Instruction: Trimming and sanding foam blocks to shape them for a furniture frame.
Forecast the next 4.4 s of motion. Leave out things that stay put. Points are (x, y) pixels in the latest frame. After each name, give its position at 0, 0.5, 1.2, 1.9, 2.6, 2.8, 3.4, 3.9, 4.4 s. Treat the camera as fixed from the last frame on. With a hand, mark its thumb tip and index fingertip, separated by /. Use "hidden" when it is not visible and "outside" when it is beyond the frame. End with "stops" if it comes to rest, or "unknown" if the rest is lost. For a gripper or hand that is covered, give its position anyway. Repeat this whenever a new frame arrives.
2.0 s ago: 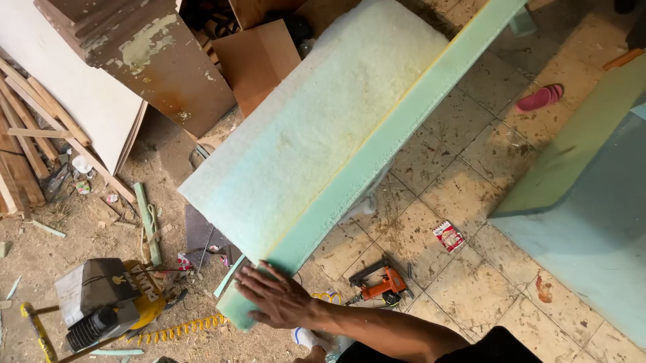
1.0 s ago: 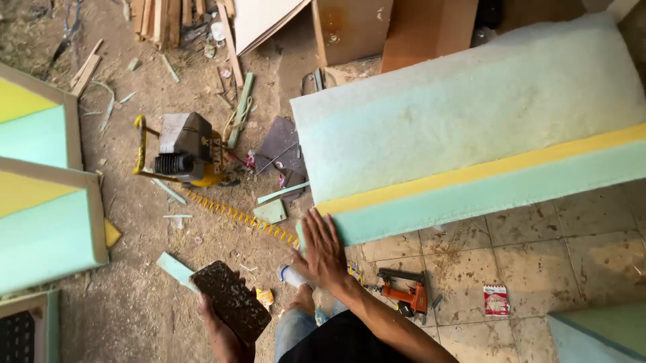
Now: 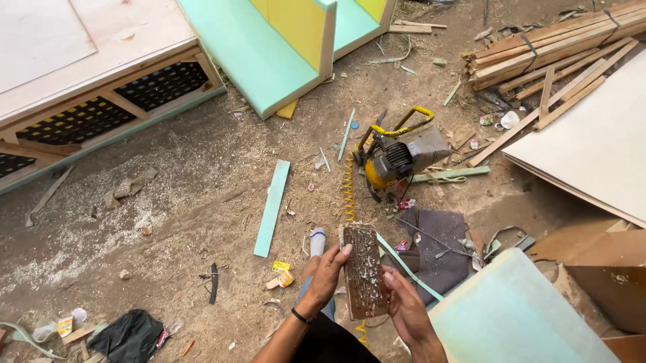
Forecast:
brown sanding block: (363, 270) (391, 112) (370, 5) (338, 52) (337, 52) (339, 58) (339, 43) (338, 23) (343, 41)
left hand: (350, 248)/(357, 239) (378, 95)/(385, 97) outside outside outside stops
right hand: (390, 273)/(374, 263) (417, 109)/(382, 100) (383, 1)/(367, 4) (342, 49)/(334, 52) (336, 47)/(332, 57) (341, 53)/(337, 62) (337, 38)/(337, 47) (336, 19)/(340, 29) (341, 36)/(340, 47)

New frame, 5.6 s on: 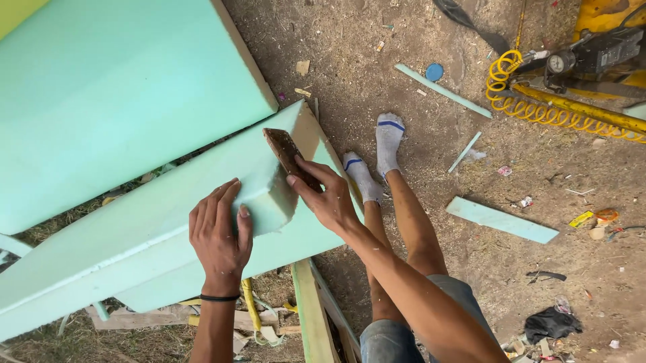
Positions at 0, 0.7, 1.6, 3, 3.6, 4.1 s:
brown sanding block: (291, 159) (268, 240) (308, 101) (259, 230) (327, 233) (565, 185)
left hand: (239, 202)/(237, 185) (252, 199)/(240, 184) (244, 171)/(249, 164) (224, 194)/(237, 182) (232, 234)/(201, 219) (202, 225)/(171, 212)
right hand: (291, 184)/(299, 159) (283, 274)/(284, 221) (307, 110)/(314, 111) (269, 269)/(273, 218) (345, 273)/(329, 223) (556, 186)/(533, 150)

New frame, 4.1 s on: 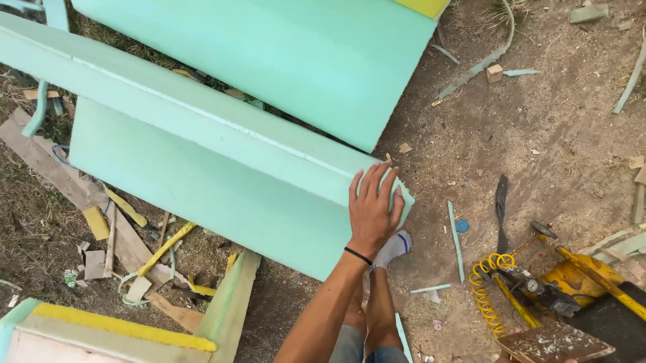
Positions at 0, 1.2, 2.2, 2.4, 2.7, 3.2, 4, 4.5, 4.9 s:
brown sanding block: (553, 344) (173, 103) (287, 136) (174, 100) (329, 159) (231, 123) (353, 173) (298, 153) (462, 204)
left hand: (397, 194)/(391, 173) (349, 180)/(314, 190) (398, 185)/(346, 199) (401, 194)/(344, 198) (310, 210)/(302, 198) (287, 177)/(282, 169) (284, 174)/(276, 167) (306, 187)/(296, 177) (322, 193)/(310, 182)
right hand: (553, 339)/(543, 315) (201, 132)/(173, 101) (295, 165)/(276, 129) (202, 129)/(178, 95) (340, 190)/(320, 153) (256, 154)/(232, 120) (367, 205)/(348, 170) (325, 184)/(307, 150) (459, 233)/(450, 196)

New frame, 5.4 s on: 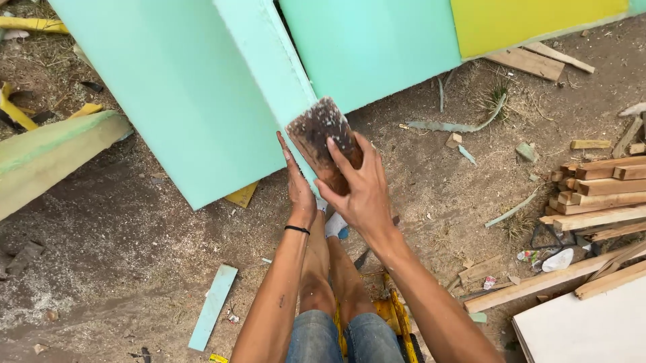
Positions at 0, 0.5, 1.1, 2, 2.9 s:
brown sanding block: (325, 144) (329, 154) (315, 106) (439, 312) (347, 198)
left hand: (285, 155)/(279, 134) (287, 158)/(279, 135) (290, 161)/(284, 141) (364, 196)/(365, 177) (334, 150)/(309, 109)
right hand: (319, 190)/(330, 145) (324, 202)/(339, 161) (309, 152)/(327, 106) (424, 321)/(442, 311) (364, 189)/(343, 188)

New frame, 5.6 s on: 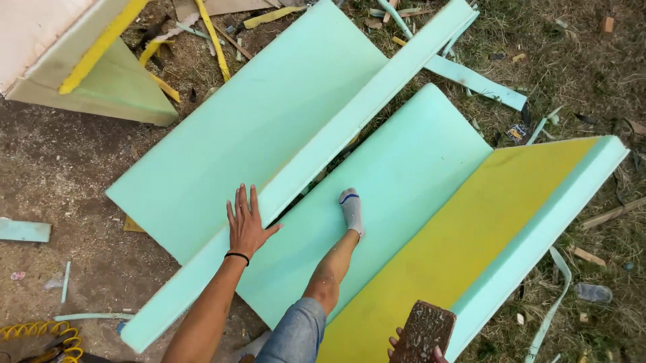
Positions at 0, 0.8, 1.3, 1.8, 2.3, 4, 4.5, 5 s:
brown sanding block: (424, 334) (500, 23) outside (461, 4) (437, 26) (415, 34) stops
left hand: (281, 223)/(251, 187) (327, 157)/(285, 150) (378, 46)/(371, 70) (377, 29)/(367, 58) (356, 75)/(356, 90) unknown
right hand: (432, 357)/(426, 336) (502, 20)/(486, 30) outside unknown

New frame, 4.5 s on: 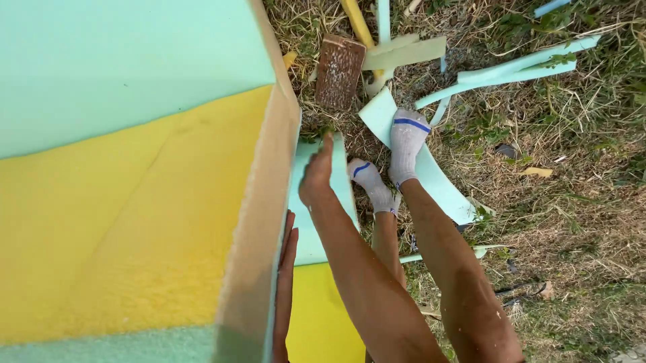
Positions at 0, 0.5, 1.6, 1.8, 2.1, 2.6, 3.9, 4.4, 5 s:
brown sanding block: (339, 73) (339, 73) (321, 55) (328, 65) (398, 117) (271, 249) (299, 98) (278, 231) (281, 336)
pale olive-green foam strip: (400, 54) (400, 54) (400, 54) (389, 34) (446, 39) (420, 63) stops
right hand: (329, 134)/(320, 134) (296, 121)/(277, 121) (334, 59)/(357, 59) (347, 78)/(361, 73) (408, 122)/(454, 104) (282, 236)/(289, 214) (293, 103)/(306, 100) (283, 242)/(295, 194) (291, 319)/(297, 260)

